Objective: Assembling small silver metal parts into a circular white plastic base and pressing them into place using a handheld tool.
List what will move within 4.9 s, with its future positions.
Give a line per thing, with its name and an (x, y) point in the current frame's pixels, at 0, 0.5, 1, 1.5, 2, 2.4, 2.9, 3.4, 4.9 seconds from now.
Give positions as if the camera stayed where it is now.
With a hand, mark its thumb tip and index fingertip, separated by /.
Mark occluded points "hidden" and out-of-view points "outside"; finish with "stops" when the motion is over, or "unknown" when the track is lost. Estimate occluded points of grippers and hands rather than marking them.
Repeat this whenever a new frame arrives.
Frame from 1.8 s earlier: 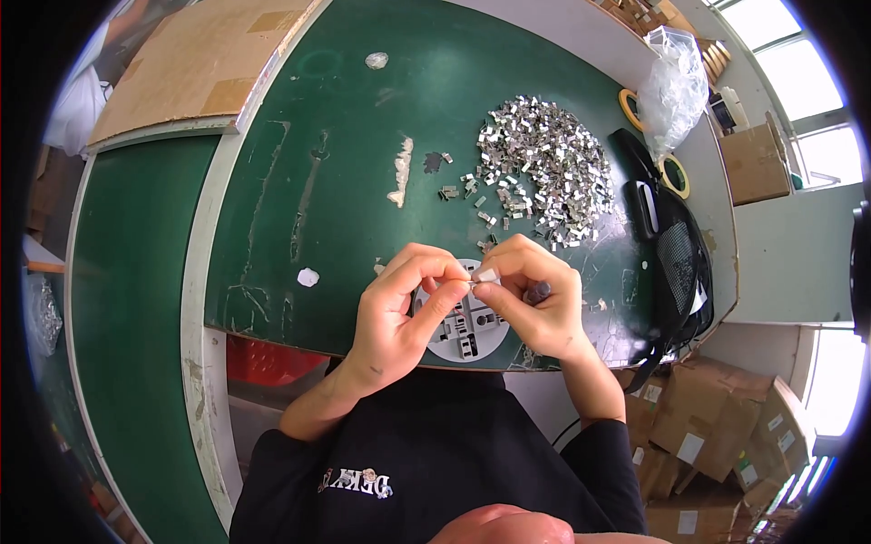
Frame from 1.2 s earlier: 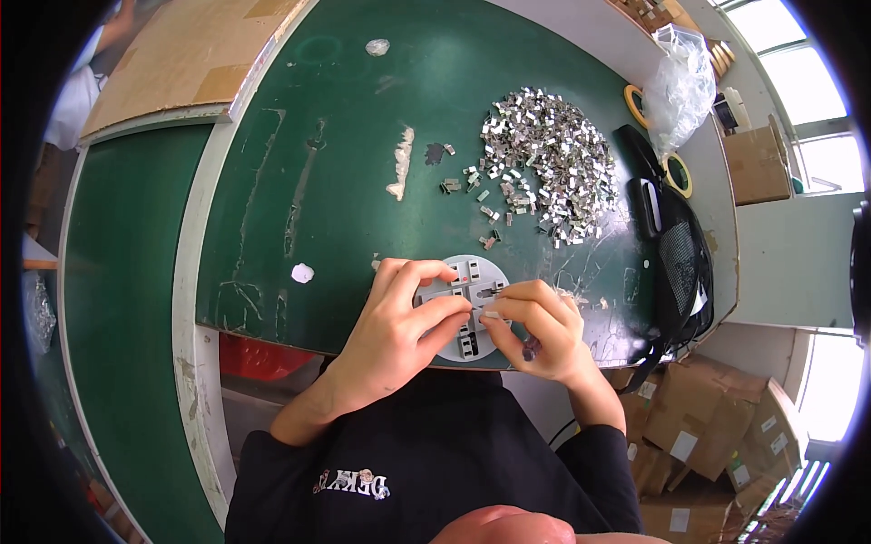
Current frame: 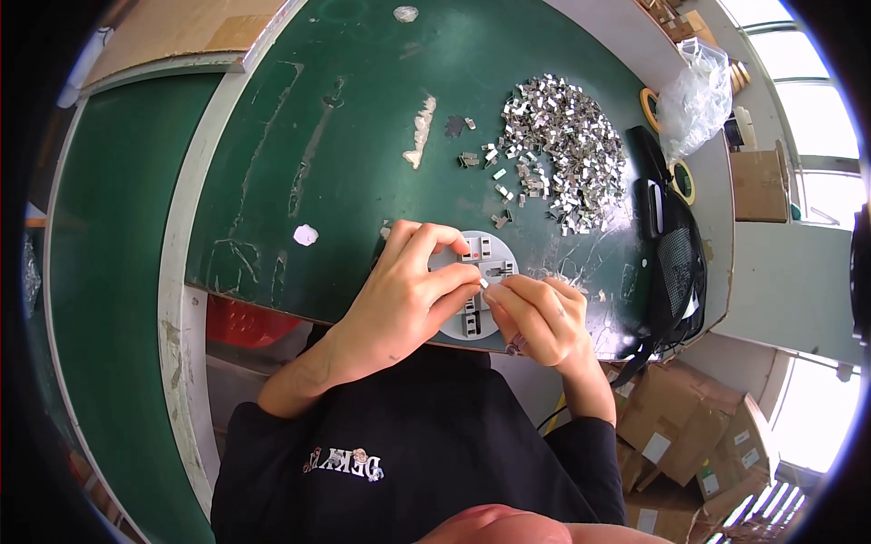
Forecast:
round white plastic base: (471, 284) (471, 285) (470, 286) (467, 285) (469, 286) (469, 285) (466, 285) (342, 226) (91, 308)
small purple-handled screwdriver: (516, 344) (516, 347) (529, 322) (514, 306) (500, 301) (509, 286) (580, 299) (549, 292) (490, 324)
small silver metal clip: (483, 283) (485, 284) (484, 285) (471, 281) (470, 277) (466, 276) hidden hidden hidden
right hand: (499, 296)/(493, 288) (501, 295)/(495, 290) (501, 291)/(499, 281) (493, 288)/(489, 279) (500, 289)/(484, 277) (495, 275)/(493, 287) (551, 265)/(537, 322) (635, 314)/(598, 343) (545, 255)/(548, 301)

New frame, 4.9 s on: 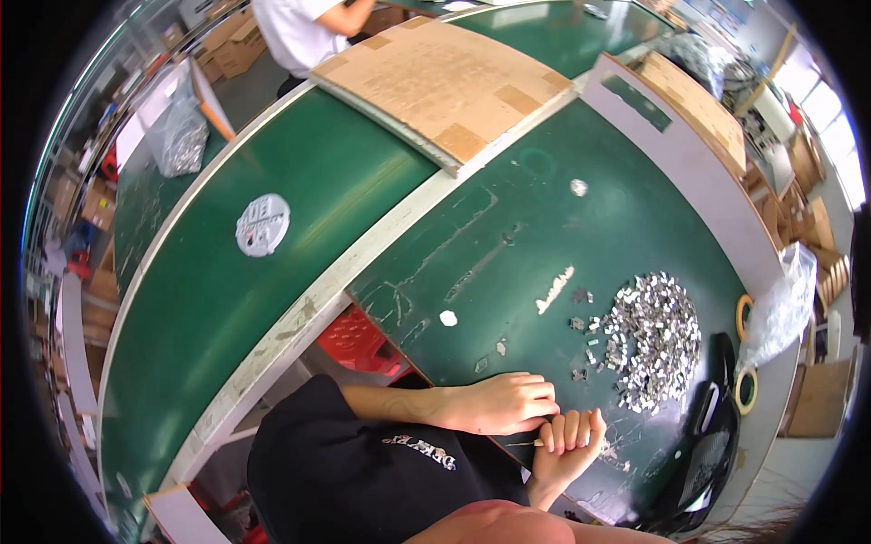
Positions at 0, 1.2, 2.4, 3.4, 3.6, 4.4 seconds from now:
round white plastic base: hidden (497, 87) (528, 423) stops
small purple-handled screwdriver: (533, 443) (618, 442) (593, 420) (589, 443) (587, 452) (577, 448)
small silver metal clip: hidden hidden (578, 404) (556, 422) (554, 424) (548, 425)
left hand: (538, 425)/(551, 415) (506, 104)/(474, 74) (509, 436)/(546, 412) (525, 433)/(533, 428) (537, 435)/(545, 428) (531, 423)/(540, 422)
right hand: (599, 412)/(584, 446) (594, 421)/(596, 418) (578, 417)/(582, 407) (558, 431)/(556, 428) (553, 434)/(555, 429) (552, 436)/(554, 432)

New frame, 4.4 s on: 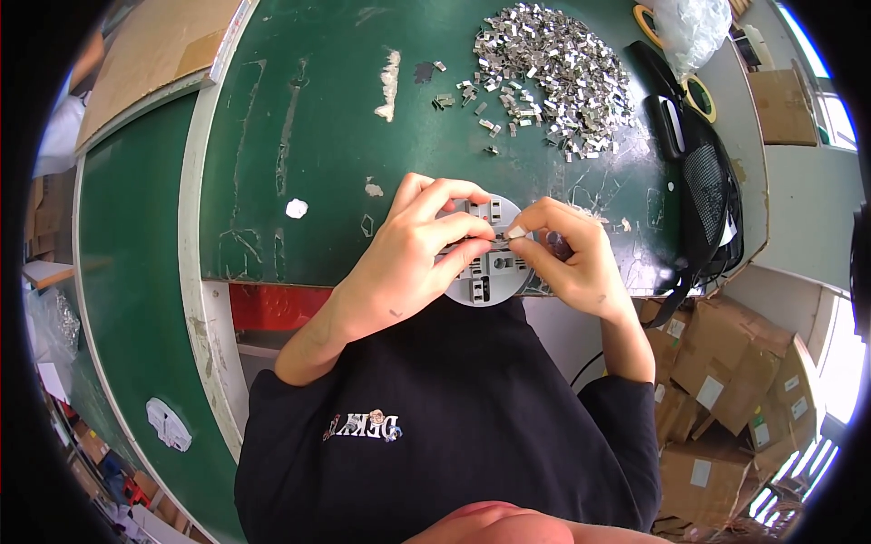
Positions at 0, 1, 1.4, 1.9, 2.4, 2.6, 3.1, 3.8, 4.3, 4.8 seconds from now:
round white plastic base: (482, 250) (481, 249) (480, 249) (479, 250) (479, 251) (477, 250) (473, 253) (479, 249) (480, 249) (477, 233)
small purple-handled screwdriver: (555, 243) (549, 247) (545, 249) (539, 250) (500, 273) (500, 264) (524, 240) (604, 217) (568, 216) (534, 152)
small silver metal clip: (501, 238) (493, 241) (491, 242) (485, 240) (477, 240) (475, 238) hidden hidden hidden hidden
left hand: (479, 249)/(488, 241) (471, 249)/(482, 240) (471, 251)/(480, 240) (463, 249)/(473, 238) (462, 247)/(469, 235) (461, 246)/(467, 235) (476, 275)/(474, 220) (487, 302)/(467, 202) (487, 298)/(468, 200) (486, 281)/(459, 187)

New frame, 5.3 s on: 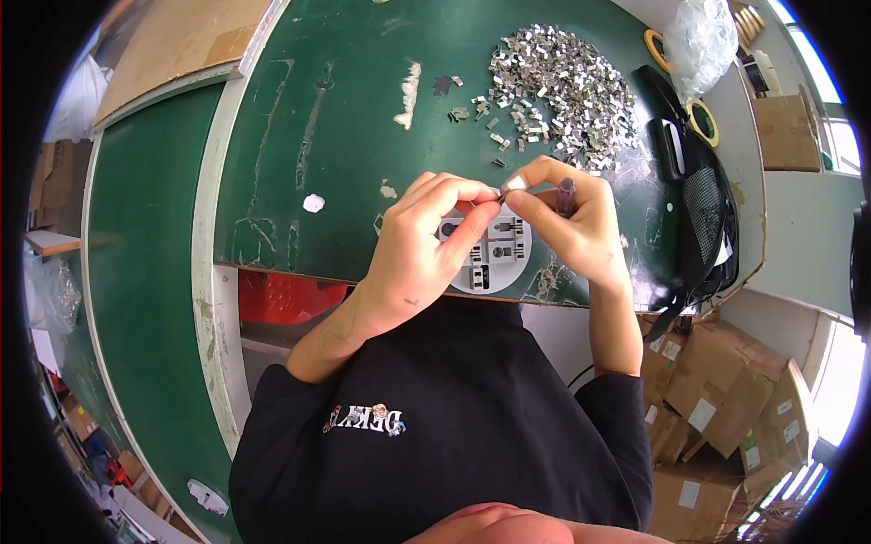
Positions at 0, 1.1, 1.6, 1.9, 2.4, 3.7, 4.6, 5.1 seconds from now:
round white plastic base: (482, 241) (482, 239) (478, 239) (478, 237) (476, 240) (439, 215) (136, 240) (136, 240)
small purple-handled screwdriver: (566, 197) (543, 264) (520, 255) (487, 249) (496, 257) (647, 242) (626, 236) (526, 182)
small silver metal clip: (501, 197) (492, 238) (477, 235) (472, 229) (473, 231) hidden hidden hidden
left hand: (489, 228)/(490, 197) (474, 243)/(482, 234) (460, 245)/(463, 234) (459, 242)/(461, 234) (460, 240)/(460, 234) (450, 268)/(415, 159) outside/(199, 13) outside
right hand: (514, 209)/(515, 203) (507, 247)/(509, 245) (507, 241)/(497, 236) (505, 245)/(494, 239) (506, 247)/(495, 242) (628, 216)/(604, 258) (672, 208)/(658, 238) (518, 177)/(515, 162)

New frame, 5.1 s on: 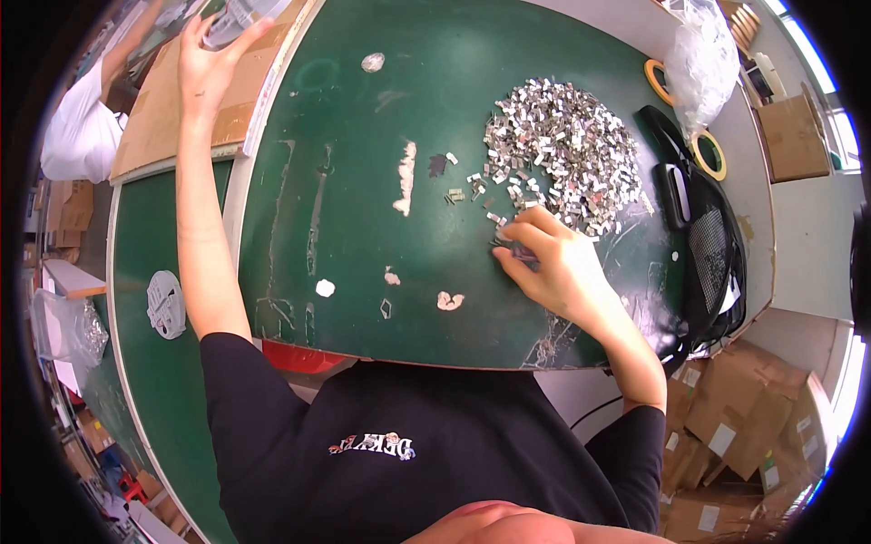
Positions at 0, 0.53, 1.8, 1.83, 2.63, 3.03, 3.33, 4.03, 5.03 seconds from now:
round white plastic base: (240, 16) (472, 305) (475, 328) (475, 328) (467, 331) (466, 332) (468, 331) (473, 330) (483, 326)
small purple-handled screwdriver: (524, 253) (588, 269) (533, 293) (533, 293) (502, 331) (493, 342) (496, 338) (502, 330) (577, 319)
small silver metal clip: (497, 241) (535, 261) (486, 307) (486, 307) (472, 312) (470, 317) hidden hidden hidden
left hand: (275, 24)/(226, 18) (457, 354)/(457, 260) (473, 319)/(478, 310) (473, 319)/(478, 310) (455, 319)/(461, 312) (455, 320)/(460, 314) (455, 321)/(458, 313) (468, 342)/(467, 295) (489, 373)/(478, 282)
right hand: (517, 249)/(512, 234) (547, 275)/(544, 268) (499, 313)/(502, 307) (501, 314)/(503, 306) (504, 325)/(490, 317) (501, 336)/(483, 324) (485, 336)/(477, 325) (483, 323)/(480, 324) (557, 276)/(538, 343)

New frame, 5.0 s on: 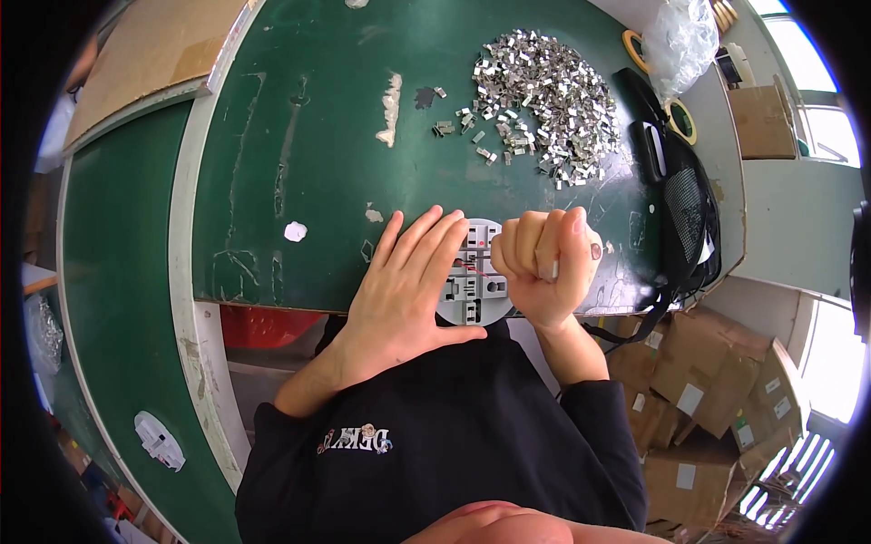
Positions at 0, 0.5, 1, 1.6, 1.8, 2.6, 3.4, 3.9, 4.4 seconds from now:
small purple-handled screwdriver: (592, 250) (562, 270) (528, 169) (531, 181) (551, 241) (543, 278) (501, 289) (486, 282) (604, 261)
small silver metal clip: hidden hidden (491, 159) (498, 171) (488, 241) (478, 259) (463, 256) (460, 252) hidden
left hand: (478, 326)/(467, 222) (476, 324)/(466, 222) (479, 308)/(459, 212) (462, 268)/(468, 252) (459, 267)/(465, 255) (458, 262)/(469, 252) (446, 265)/(451, 256) (444, 263)/(448, 254) (471, 304)/(460, 217)
right hand: (570, 204)/(548, 280) (531, 222)/(521, 282) (507, 167)/(506, 152) (506, 189)/(504, 175) (504, 242)/(499, 233) (493, 270)/(488, 260) (491, 271)/(475, 259) (493, 273)/(475, 261) (549, 231)/(554, 285)

